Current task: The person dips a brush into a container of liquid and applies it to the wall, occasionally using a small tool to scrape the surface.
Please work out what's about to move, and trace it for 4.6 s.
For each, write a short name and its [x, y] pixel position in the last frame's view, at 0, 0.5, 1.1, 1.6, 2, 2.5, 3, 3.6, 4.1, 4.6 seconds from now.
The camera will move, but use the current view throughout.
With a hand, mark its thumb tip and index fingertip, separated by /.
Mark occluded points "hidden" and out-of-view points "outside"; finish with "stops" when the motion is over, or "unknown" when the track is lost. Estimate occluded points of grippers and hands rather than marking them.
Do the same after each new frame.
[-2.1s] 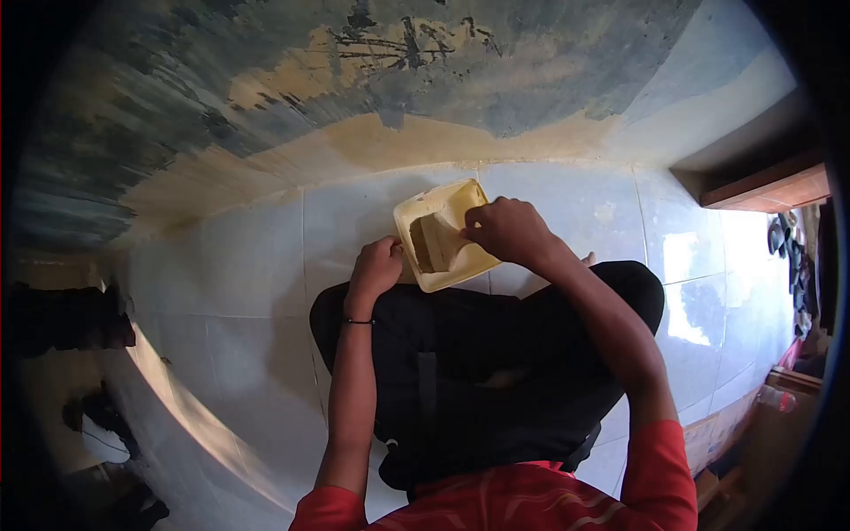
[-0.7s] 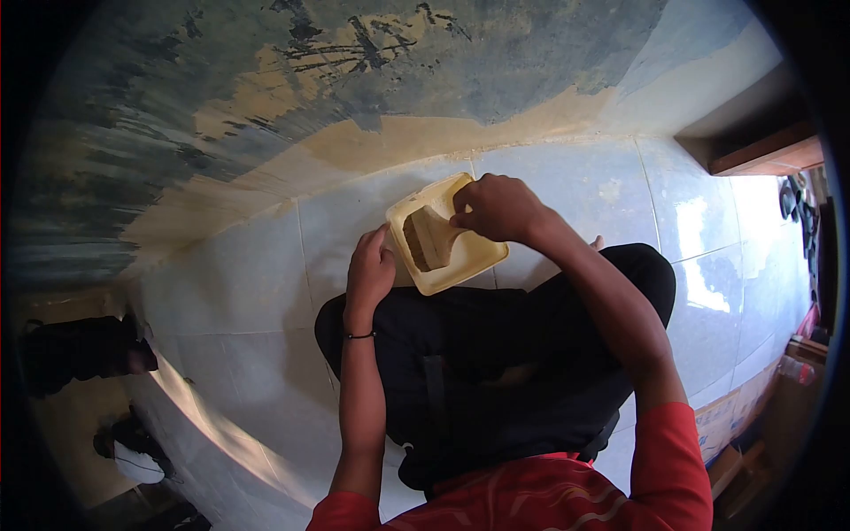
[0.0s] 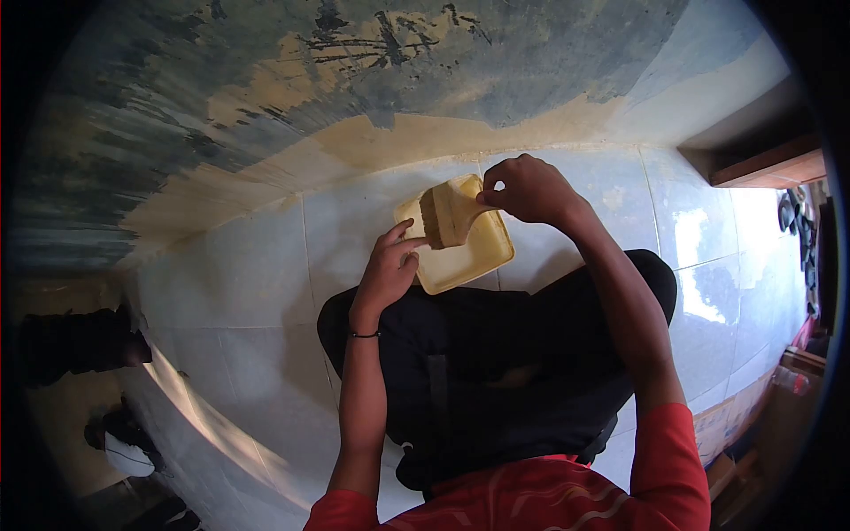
wide wooden paintbrush: [453, 214] [456, 211] [465, 196] [470, 205] [462, 211] [448, 208] [449, 192] [485, 148] [502, 178] [531, 158]
left hand: [413, 259]/[423, 230] [434, 250]/[415, 207] [419, 239]/[413, 231] [413, 236]/[406, 239] [397, 237]/[396, 219] [399, 245]/[392, 240] [406, 248]/[395, 242] [407, 242]/[397, 239] [386, 226]/[374, 221] [379, 213]/[387, 207]
right hand: [485, 199]/[492, 194] [485, 194]/[496, 193] [497, 185]/[506, 180] [500, 193]/[512, 190] [497, 207]/[513, 199] [498, 200]/[485, 192] [497, 192]/[490, 182] [535, 181]/[539, 162] [515, 197]/[505, 201] [531, 178]/[532, 185]

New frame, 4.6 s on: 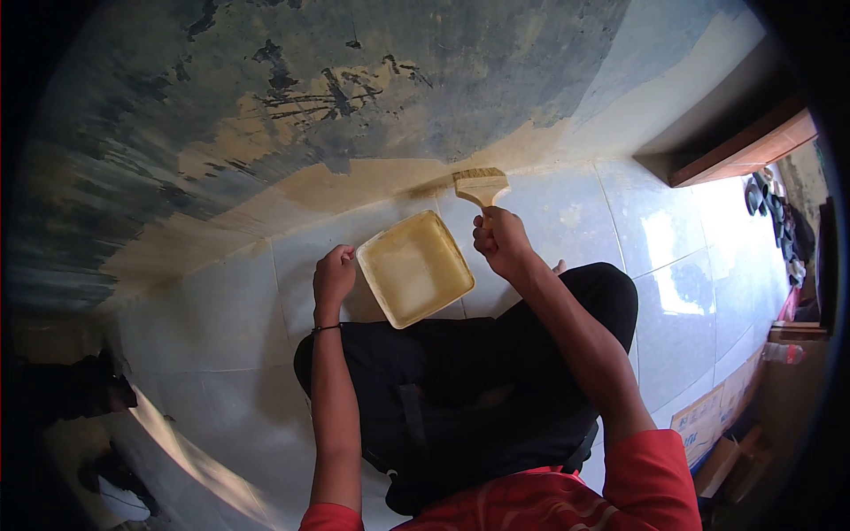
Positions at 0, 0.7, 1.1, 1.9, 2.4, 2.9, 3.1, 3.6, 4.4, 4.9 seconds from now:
wide wooden paintbrush: [481, 190] [673, 73] [683, 13] [578, 156] [571, 179] [583, 159] [607, 137] [729, 25] outside [615, 109]
right hand: [483, 209]/[483, 216] [680, 132]/[651, 125] [705, 68]/[678, 65] [600, 189]/[589, 209] [582, 198]/[583, 214] [595, 183]/[595, 201] [632, 162]/[619, 184] [756, 94]/[723, 92] [703, 60]/[670, 62] [633, 152]/[613, 164]

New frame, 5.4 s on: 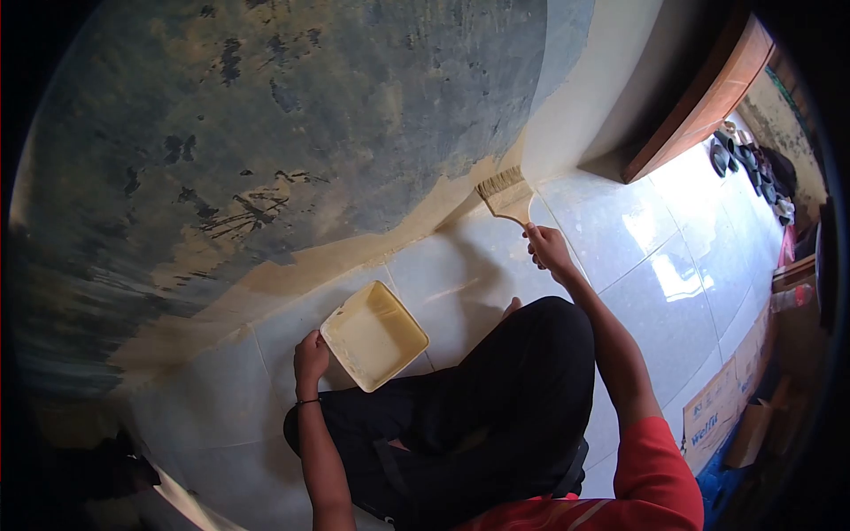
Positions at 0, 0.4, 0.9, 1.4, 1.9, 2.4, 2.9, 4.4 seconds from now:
wide wooden paintbrush: [509, 199] [505, 212] [506, 212] [498, 200] [474, 139] outside [424, 99] [475, 233]
left hand: [320, 339]/[324, 337] [325, 332]/[325, 333] [326, 332]/[326, 331] [321, 333]/[321, 330] [317, 332]/[321, 323] [314, 334]/[318, 322] [314, 325]/[317, 320] [318, 328]/[318, 328]
right hand: [528, 223]/[524, 241] [523, 232]/[520, 250] [526, 223]/[533, 240] [516, 211]/[522, 228] [519, 171]/[510, 187] [508, 79]/[487, 94] [444, 157]/[426, 167] [493, 244]/[492, 250]

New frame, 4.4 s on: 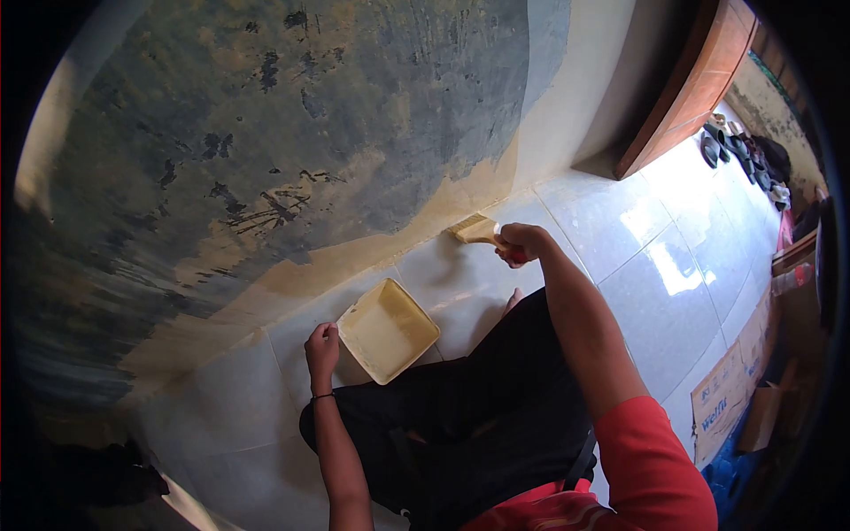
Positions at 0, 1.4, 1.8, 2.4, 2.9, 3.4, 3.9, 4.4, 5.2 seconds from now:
wide wooden paintbrush: [478, 231] [455, 156] [448, 121] [439, 183] [448, 243] [447, 242] [429, 195] [423, 254] [399, 216]
right hand: [495, 240]/[494, 246] [486, 196]/[471, 201] [484, 180]/[466, 199] [455, 223]/[446, 240] [458, 258]/[458, 272] [455, 256]/[457, 269] [458, 229]/[454, 248] [433, 273]/[432, 284] [424, 247]/[421, 262]

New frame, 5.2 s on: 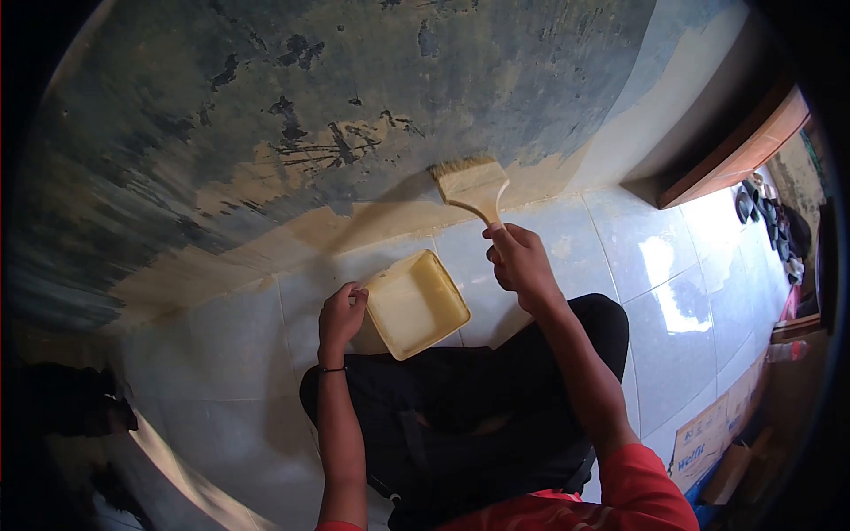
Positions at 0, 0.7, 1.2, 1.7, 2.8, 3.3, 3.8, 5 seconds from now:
wide wooden paintbrush: [474, 187] [466, 179] [451, 232] [446, 240] [446, 179] [444, 225] [450, 241] [509, 141]
right hand: [495, 226]/[485, 242] [480, 227]/[468, 243] [464, 254]/[457, 268] [455, 258]/[455, 264] [467, 236]/[452, 238] [455, 258]/[449, 264] [458, 262]/[456, 269] [516, 212]/[523, 199]

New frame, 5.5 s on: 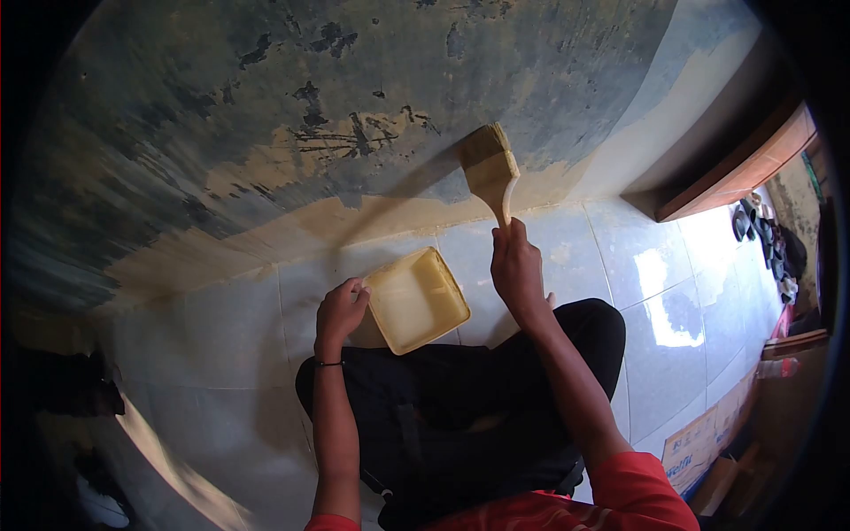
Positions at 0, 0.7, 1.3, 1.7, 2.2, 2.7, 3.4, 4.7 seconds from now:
wide wooden paintbrush: [490, 171] [472, 190] [461, 205] [460, 212] [460, 234] [461, 243] [470, 224] [476, 180]
right hand: [497, 233]/[507, 231] [481, 244]/[491, 245] [475, 251]/[485, 254] [474, 258]/[485, 258] [472, 266]/[483, 268] [470, 265]/[471, 276] [478, 247]/[473, 257] [493, 226]/[479, 238]

